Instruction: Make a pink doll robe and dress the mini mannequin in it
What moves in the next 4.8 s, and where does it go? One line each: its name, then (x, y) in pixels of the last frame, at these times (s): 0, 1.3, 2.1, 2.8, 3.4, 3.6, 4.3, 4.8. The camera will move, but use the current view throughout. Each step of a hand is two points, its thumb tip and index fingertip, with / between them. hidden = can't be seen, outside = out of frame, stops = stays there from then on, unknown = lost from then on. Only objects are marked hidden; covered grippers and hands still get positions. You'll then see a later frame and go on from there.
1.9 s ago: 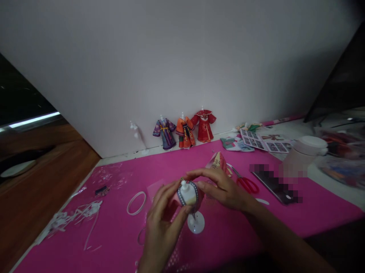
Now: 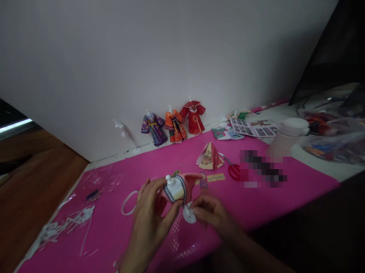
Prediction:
left hand: (176, 197)/(170, 182) (175, 196)/(172, 179) (176, 197)/(171, 180) (177, 198)/(175, 182) (175, 227)/(180, 228) (179, 212)/(183, 209) (183, 208)/(182, 213) (185, 209)/(185, 213)
right hand: (192, 210)/(193, 212) (185, 202)/(192, 205) (195, 209)/(190, 201) (196, 219)/(182, 209) (193, 206)/(191, 211) (190, 207)/(192, 214) (188, 207)/(191, 214) (186, 207)/(190, 214)

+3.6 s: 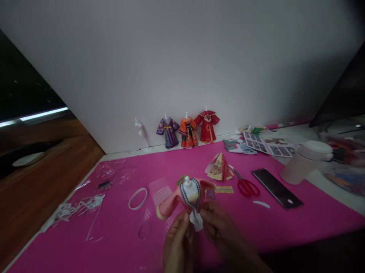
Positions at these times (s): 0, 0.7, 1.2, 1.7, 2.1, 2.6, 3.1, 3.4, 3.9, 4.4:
left hand: (188, 214)/(191, 212) (193, 211)/(191, 216) (194, 213)/(193, 217) (191, 212)/(188, 219) (188, 211)/(188, 217) (187, 210)/(190, 219) (173, 218)/(166, 216) (189, 198)/(184, 177) (192, 196)/(188, 181) (187, 196)/(187, 182)
right hand: (201, 210)/(200, 218) (198, 211)/(199, 218) (196, 210)/(198, 218) (197, 208)/(198, 215) (197, 207)/(199, 213) (196, 207)/(199, 215) (214, 201)/(215, 198) (196, 198)/(190, 176) (193, 201)/(191, 183) (198, 190)/(191, 182)

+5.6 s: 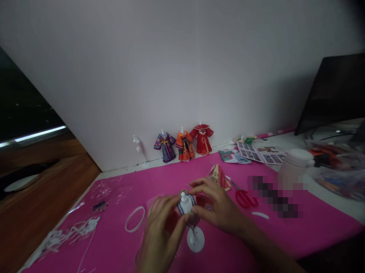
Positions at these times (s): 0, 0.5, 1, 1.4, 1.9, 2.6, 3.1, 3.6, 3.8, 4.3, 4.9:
left hand: (186, 213)/(184, 199) (185, 212)/(180, 196) (182, 238)/(184, 231) (180, 228)/(178, 221) (175, 222)/(181, 214) (167, 222)/(177, 211) (186, 223)/(189, 216) (193, 219)/(191, 218) (189, 218)/(188, 221) (194, 219)/(190, 221) (191, 220)/(186, 223)
right hand: (194, 208)/(188, 195) (201, 207)/(196, 193) (201, 227)/(198, 236) (198, 223)/(196, 233) (213, 221)/(218, 219) (185, 218)/(186, 186) (200, 222)/(200, 192) (198, 223)/(199, 232) (197, 222)/(200, 230) stops

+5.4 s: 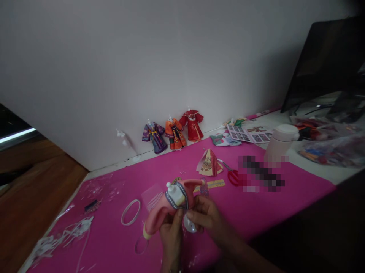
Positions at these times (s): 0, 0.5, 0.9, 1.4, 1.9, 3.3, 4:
left hand: (183, 206)/(179, 208) (181, 207)/(178, 206) (183, 206)/(180, 207) (184, 206)/(178, 209) (187, 207)/(180, 205) (187, 210)/(186, 212) (187, 209)/(187, 209)

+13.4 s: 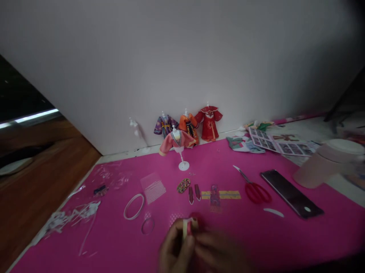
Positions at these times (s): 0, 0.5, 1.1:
pink and yellow doll skirt: (190, 234) (200, 253) (204, 258)
left hand: (194, 230)/(195, 227) (194, 247)/(194, 250) (187, 256)/outside
right hand: (192, 252)/(180, 249) (213, 240)/(209, 247) (231, 246)/(229, 260)

